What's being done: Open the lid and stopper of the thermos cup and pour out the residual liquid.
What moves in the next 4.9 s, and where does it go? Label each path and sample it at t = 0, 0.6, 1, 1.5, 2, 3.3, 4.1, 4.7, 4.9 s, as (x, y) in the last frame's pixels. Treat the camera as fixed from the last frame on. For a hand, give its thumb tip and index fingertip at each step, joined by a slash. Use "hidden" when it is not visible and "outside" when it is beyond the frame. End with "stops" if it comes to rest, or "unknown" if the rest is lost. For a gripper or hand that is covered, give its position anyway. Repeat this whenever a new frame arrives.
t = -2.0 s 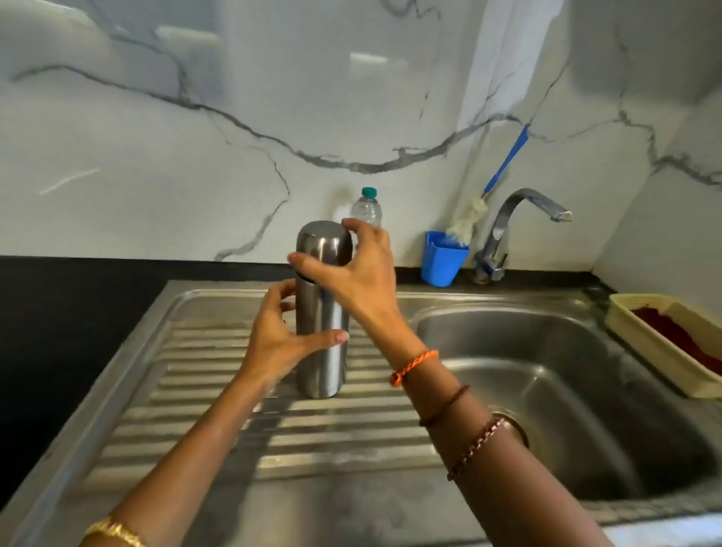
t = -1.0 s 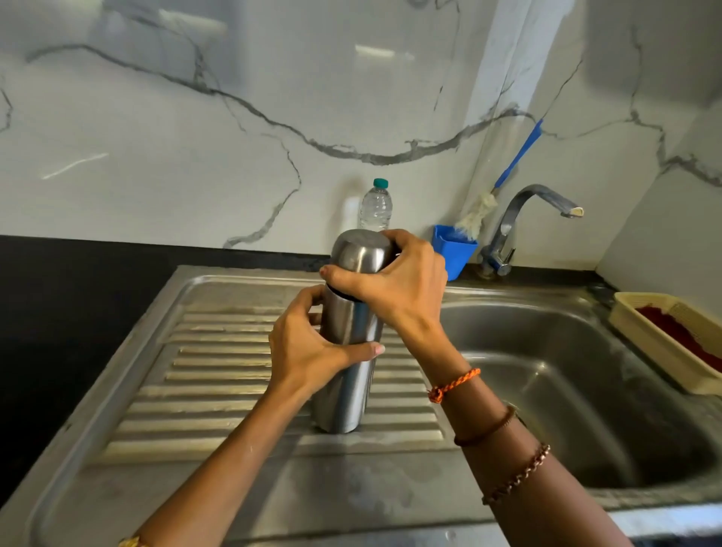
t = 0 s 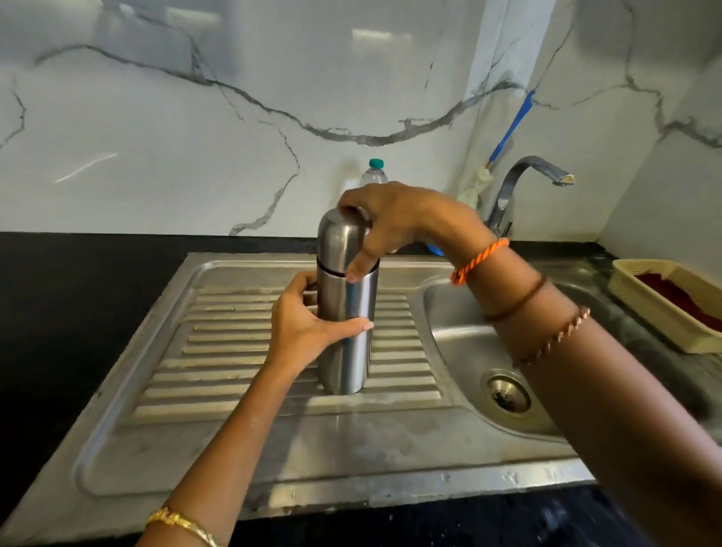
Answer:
stainless steel thermos body: (345, 333) (348, 329) (349, 330) (347, 330) (335, 326) (306, 323) stops
steel cup-shaped thermos lid: (345, 241) (350, 237) (352, 237) (350, 238) (421, 243) (372, 306) stops
black thermos stopper: hidden hidden hidden hidden (333, 235) (333, 235) (300, 231) stops
left hand: (368, 321)/(329, 279) (371, 321)/(332, 277) (372, 320)/(333, 275) (365, 324)/(334, 278) (359, 315)/(316, 277) (329, 314)/(281, 277) (331, 315)/(283, 283) (330, 315)/(287, 276) (330, 317)/(289, 275)
right hand: (344, 276)/(340, 226) (370, 258)/(316, 214) (331, 251)/(338, 224) (382, 252)/(317, 241) (440, 259)/(412, 230) (316, 204)/(339, 199) (271, 234)/(307, 223) (255, 236)/(317, 214) (284, 239)/(297, 206)

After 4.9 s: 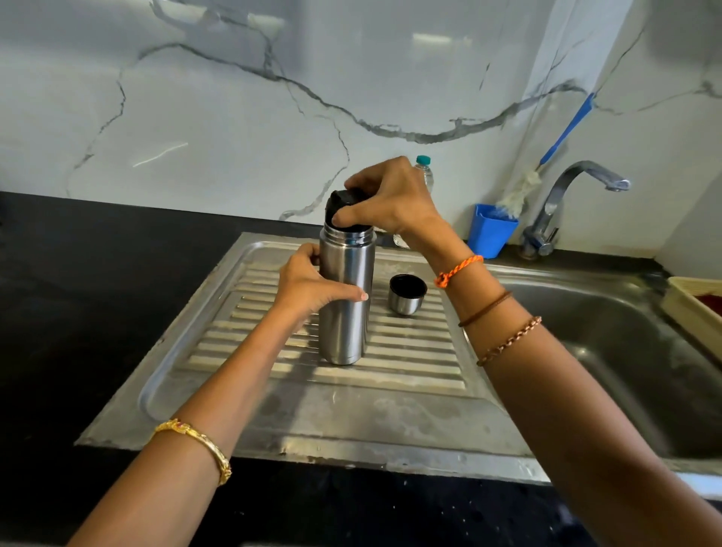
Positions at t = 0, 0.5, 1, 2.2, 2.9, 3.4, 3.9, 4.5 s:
stainless steel thermos body: (345, 299) (346, 299) (346, 298) (346, 289) (312, 288) (312, 285) (312, 282) (425, 272)
black thermos stopper: (347, 211) (349, 211) (350, 211) (373, 157) (358, 297) (353, 294) stops
left hand: (367, 294)/(333, 253) (365, 295)/(334, 256) (365, 293)/(334, 254) (366, 293)/(333, 254) (333, 292)/(297, 249) (335, 292)/(297, 252) (318, 345)/(294, 311) (402, 365)/(382, 307)
right hand: (334, 215)/(348, 188) (346, 218)/(350, 181) (355, 209)/(354, 174) (379, 171)/(363, 124) (346, 307)/(363, 290) (338, 305)/(357, 282) (285, 281)/(315, 232) (409, 253)/(443, 226)

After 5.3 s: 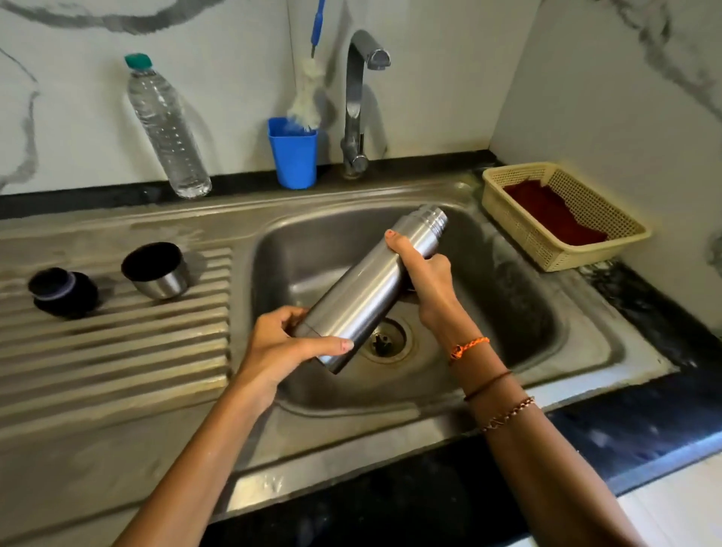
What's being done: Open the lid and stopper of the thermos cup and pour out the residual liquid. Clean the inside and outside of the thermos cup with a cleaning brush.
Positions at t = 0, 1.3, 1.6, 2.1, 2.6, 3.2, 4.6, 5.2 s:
stainless steel thermos body: (370, 291) (358, 300) (354, 299) (355, 294) (386, 269) (340, 281) (138, 253) (126, 256)
blue and white bottle brush: (312, 58) (312, 58) (312, 58) (312, 58) (312, 58) (312, 58) (312, 58) (307, 29)
left hand: (352, 351)/(326, 319) (329, 324)/(305, 296) (337, 313)/(292, 285) (351, 307)/(298, 270) (418, 260)/(360, 219) (330, 320)/(274, 274) (173, 297)/(128, 244) (163, 302)/(134, 250)
right hand: (384, 236)/(393, 253) (384, 261)/(402, 283) (381, 258)/(388, 282) (387, 263)/(378, 281) (408, 266)/(378, 286) (377, 238)/(365, 256) (263, 66)/(253, 39) (305, 41)/(302, 41)

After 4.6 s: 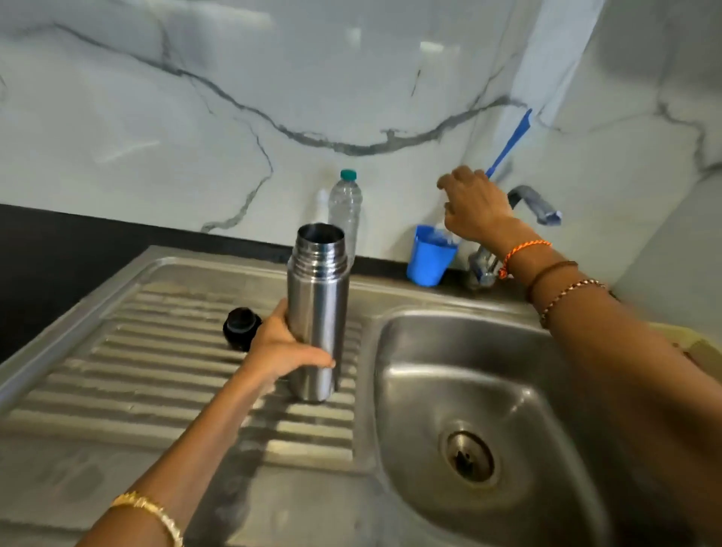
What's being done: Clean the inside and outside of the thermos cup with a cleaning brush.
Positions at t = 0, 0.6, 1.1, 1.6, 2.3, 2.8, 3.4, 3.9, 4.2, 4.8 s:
stainless steel thermos body: (317, 318) (315, 321) (317, 321) (316, 320) (318, 316) (385, 224) (383, 200) (334, 231) (333, 239) (369, 268)
blue and white bottle brush: (486, 178) (480, 175) (516, 149) (529, 192) (522, 302) (556, 309) (577, 304) (522, 354) (516, 364) (493, 371)
left hand: (333, 363)/(309, 308) (336, 369)/(315, 314) (331, 367)/(319, 315) (334, 367)/(312, 311) (349, 357)/(306, 297) (412, 263)/(368, 200) (389, 228)/(402, 170) (346, 259)/(360, 207) (341, 267)/(360, 216) (370, 291)/(401, 256)
right hand: (450, 203)/(445, 182) (475, 183)/(470, 180) (516, 141)/(518, 143) (552, 191)/(546, 192) (518, 303)/(517, 305) (556, 312)/(552, 304) (579, 307)/(583, 295) (519, 355)/(509, 349) (522, 362)/(506, 357) (479, 364)/(475, 372)

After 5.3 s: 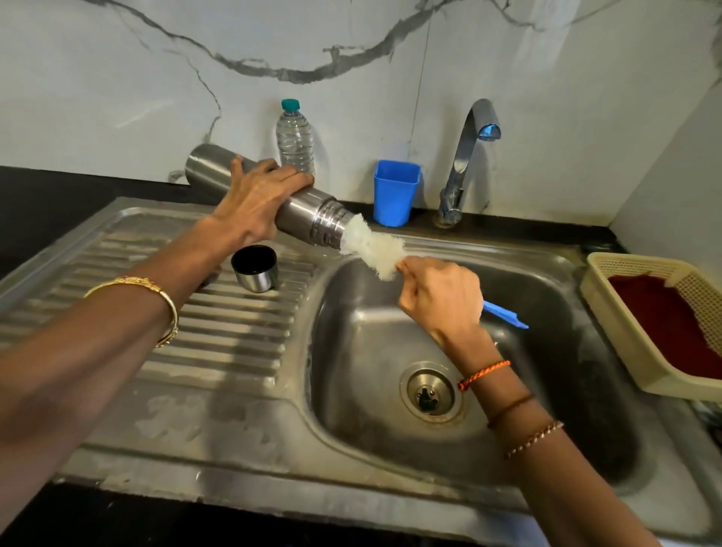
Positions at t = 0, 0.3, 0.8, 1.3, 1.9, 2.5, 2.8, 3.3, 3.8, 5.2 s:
stainless steel thermos body: (267, 197) (279, 178) (298, 197) (295, 195) (341, 187) (336, 183) (325, 143) (309, 142) (334, 189) (337, 203)
blue and white bottle brush: (402, 266) (407, 287) (417, 302) (426, 277) (407, 270) (404, 286) (397, 267) (396, 254) (405, 280) (397, 293)
left hand: (282, 221)/(307, 171) (287, 218)/(320, 173) (309, 231)/(341, 193) (303, 223)/(331, 178) (354, 217)/(390, 187) (349, 152)/(353, 169) (349, 139)/(359, 136) (329, 136)/(348, 137) (333, 176)/(333, 177) (363, 187)/(356, 196)
right hand: (416, 272)/(411, 285) (404, 277)/(399, 291) (447, 313)/(438, 339) (452, 295)/(460, 320) (407, 314)/(411, 344) (402, 310)/(402, 345) (404, 278)/(403, 311) (425, 274)/(411, 302) (420, 298)/(428, 332) (403, 313)/(406, 344)

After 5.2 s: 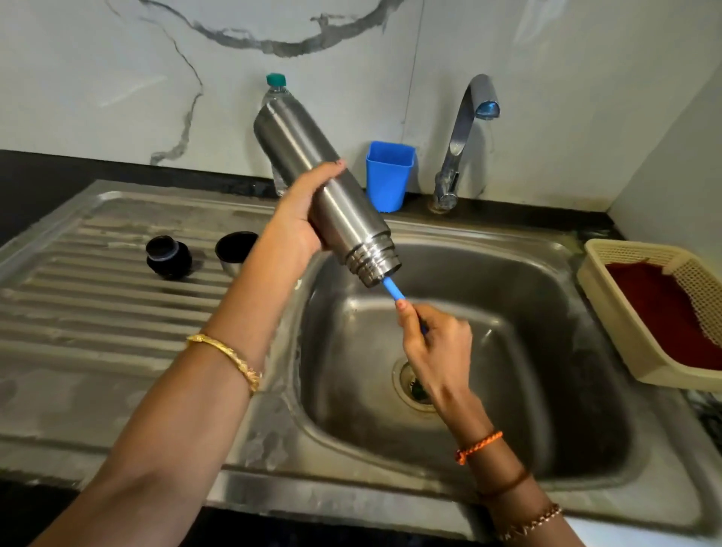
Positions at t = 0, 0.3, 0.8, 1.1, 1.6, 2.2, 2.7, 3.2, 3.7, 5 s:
stainless steel thermos body: (325, 187) (315, 160) (325, 179) (311, 178) (331, 168) (333, 205) (336, 185) (333, 193) (318, 189) (250, 151)
blue and white bottle brush: (388, 282) (385, 283) (381, 280) (383, 299) (403, 287) (401, 292) (410, 294) (400, 299) (406, 285) (351, 247)
left hand: (352, 170)/(345, 179) (345, 156)/(345, 158) (339, 156)/(335, 173) (312, 172)/(341, 164) (354, 164)/(351, 160) (342, 197)/(335, 202) (354, 175)/(352, 182) (341, 165)/(345, 187) (342, 170)/(345, 179) (249, 122)/(276, 131)
right hand: (395, 303)/(398, 335) (393, 296)/(387, 331) (388, 302)/(391, 337) (396, 314)/(390, 337) (413, 300)/(409, 326) (405, 306)/(410, 333) (414, 295)/(405, 316) (404, 295)/(396, 322) (418, 295)/(423, 320) (368, 271)/(383, 294)

